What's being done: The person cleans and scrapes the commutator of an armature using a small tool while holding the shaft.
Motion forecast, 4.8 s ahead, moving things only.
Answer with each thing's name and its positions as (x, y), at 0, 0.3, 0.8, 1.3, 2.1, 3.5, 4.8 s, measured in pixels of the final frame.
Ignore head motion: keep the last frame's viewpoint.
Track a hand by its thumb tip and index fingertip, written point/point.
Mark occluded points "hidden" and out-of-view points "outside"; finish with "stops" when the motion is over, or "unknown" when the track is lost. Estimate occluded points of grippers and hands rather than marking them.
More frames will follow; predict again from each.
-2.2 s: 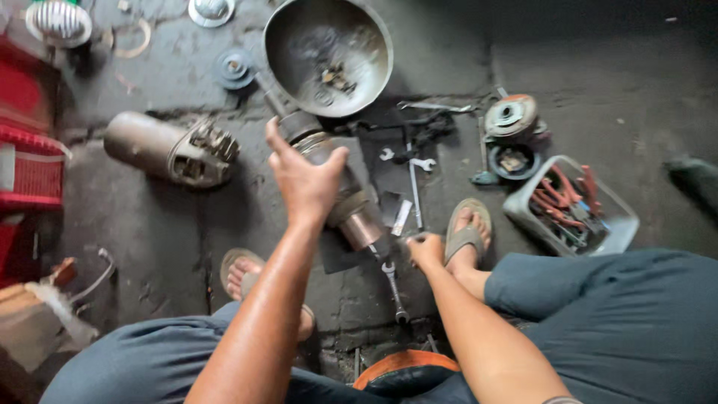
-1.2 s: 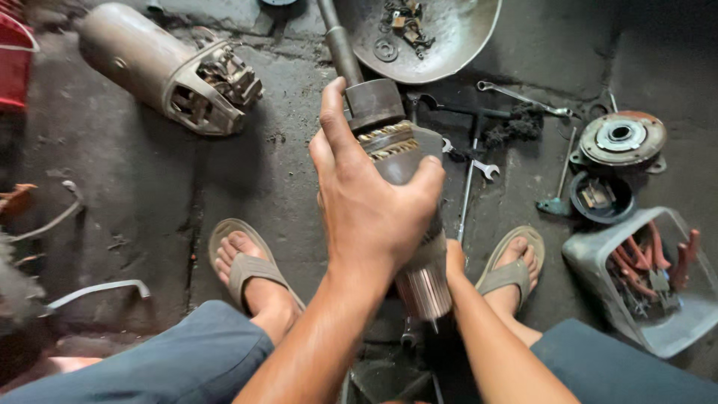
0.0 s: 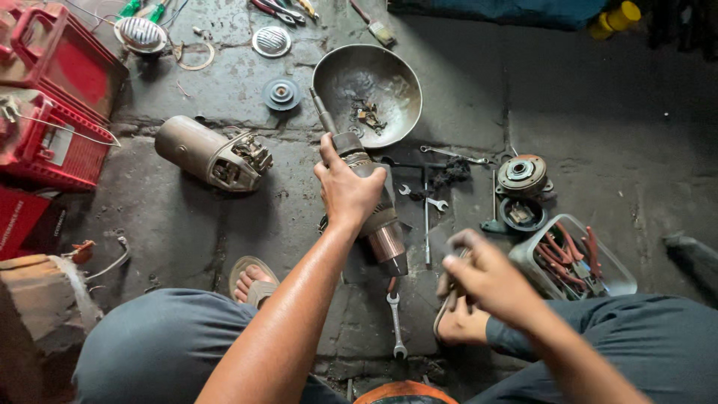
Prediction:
flat metal scraper blade: (458, 249) (420, 256) (409, 263) (410, 265) (401, 245) (397, 243) (406, 276)
right hand: (445, 259)/(439, 248) (427, 264)/(429, 256) (414, 272)/(418, 268) (409, 273)/(421, 277) (399, 252)/(413, 264) (396, 252)/(404, 264) (406, 281)/(418, 288)

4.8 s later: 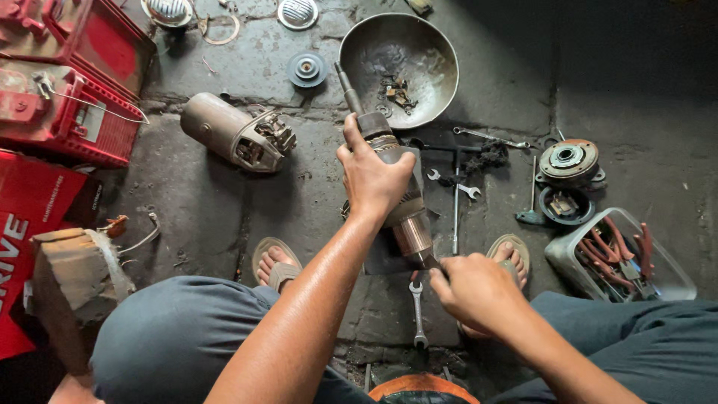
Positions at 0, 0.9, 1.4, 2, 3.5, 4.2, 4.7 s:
flat metal scraper blade: (434, 266) (437, 262) (429, 277) (431, 270) (435, 250) (428, 236) (427, 239)
right hand: (434, 272)/(447, 279) (440, 270)/(454, 276) (429, 289)/(443, 292) (431, 281)/(444, 285) (431, 256)/(434, 267) (425, 244)/(438, 254) (424, 246)/(440, 259)

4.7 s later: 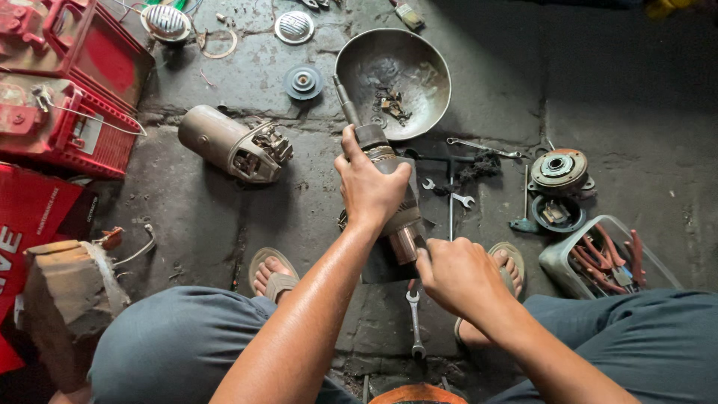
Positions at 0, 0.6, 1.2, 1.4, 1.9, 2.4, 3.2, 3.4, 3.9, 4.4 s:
flat metal scraper blade: (422, 245) (439, 254) (423, 266) (420, 265) (417, 257) (419, 254) (424, 249) (427, 253) (430, 257) (422, 244)
right hand: (420, 252)/(435, 265) (442, 265)/(441, 251) (424, 285)/(421, 254) (422, 286)/(422, 260) (421, 274)/(418, 251) (426, 269)/(423, 247) (429, 258)/(422, 239) (434, 265)/(429, 248) (435, 271)/(440, 269) (425, 257)/(436, 258)

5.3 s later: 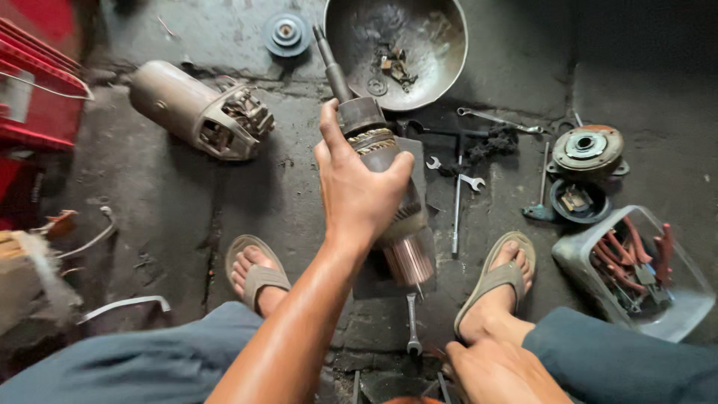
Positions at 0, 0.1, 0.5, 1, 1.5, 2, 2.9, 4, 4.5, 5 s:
motor armature with copper commutator: (379, 174) (378, 169) (368, 160) (374, 166) (376, 172) (374, 168) (376, 166) (374, 169) stops
flat metal scraper blade: hidden hidden hidden (466, 294) (433, 280) (429, 265) (426, 299) (431, 271) (421, 259) (416, 243)
right hand: (469, 374)/(463, 359) (474, 363)/(468, 348) (483, 353)/(477, 335) (469, 315)/(468, 305) (436, 292)/(446, 287) (426, 271)/(438, 271) (420, 322)/(440, 321) (432, 279)/(445, 280) (419, 264)/(430, 262) (416, 252)/(428, 258)

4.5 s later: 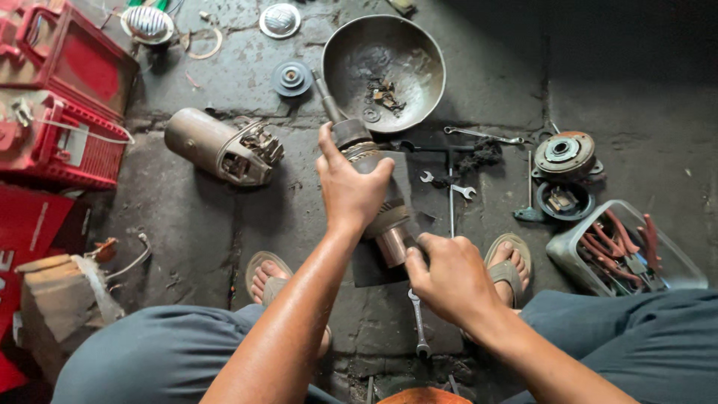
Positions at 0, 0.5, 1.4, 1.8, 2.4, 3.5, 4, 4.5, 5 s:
flat metal scraper blade: (413, 246) (407, 233) (428, 272) (423, 263) (422, 255) (419, 243) (410, 231) (422, 251) (409, 230)
right hand: (410, 249)/(421, 249) (407, 239)/(419, 246) (427, 284)/(433, 278) (422, 267)/(432, 276) (419, 258)/(423, 264) (414, 251)/(426, 245) (407, 237)/(416, 236) (420, 256)/(434, 259) (405, 236)/(416, 232)

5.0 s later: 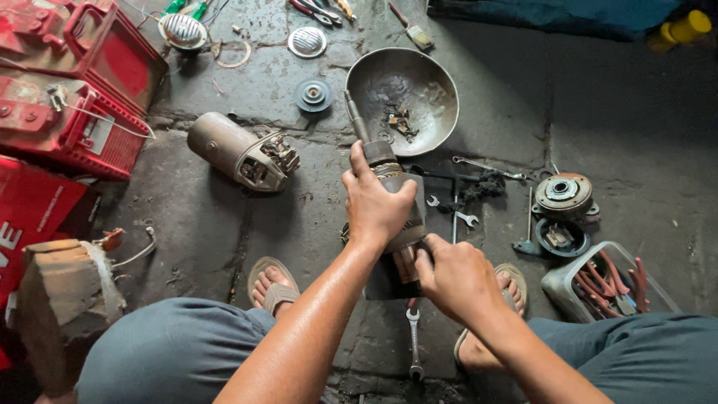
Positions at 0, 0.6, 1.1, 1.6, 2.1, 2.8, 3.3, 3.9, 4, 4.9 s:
flat metal scraper blade: (422, 247) (424, 249) (424, 252) (433, 316) (430, 283) (435, 273) (434, 273) (434, 271) (432, 271) (414, 252)
right hand: (418, 253)/(428, 250) (421, 259)/(433, 260) (424, 261)/(434, 265) (441, 335)/(447, 331) (437, 283)/(439, 293) (439, 277)/(444, 287) (436, 277)/(444, 284) (433, 275)/(448, 287) (431, 275)/(444, 286) (417, 257)/(427, 269)

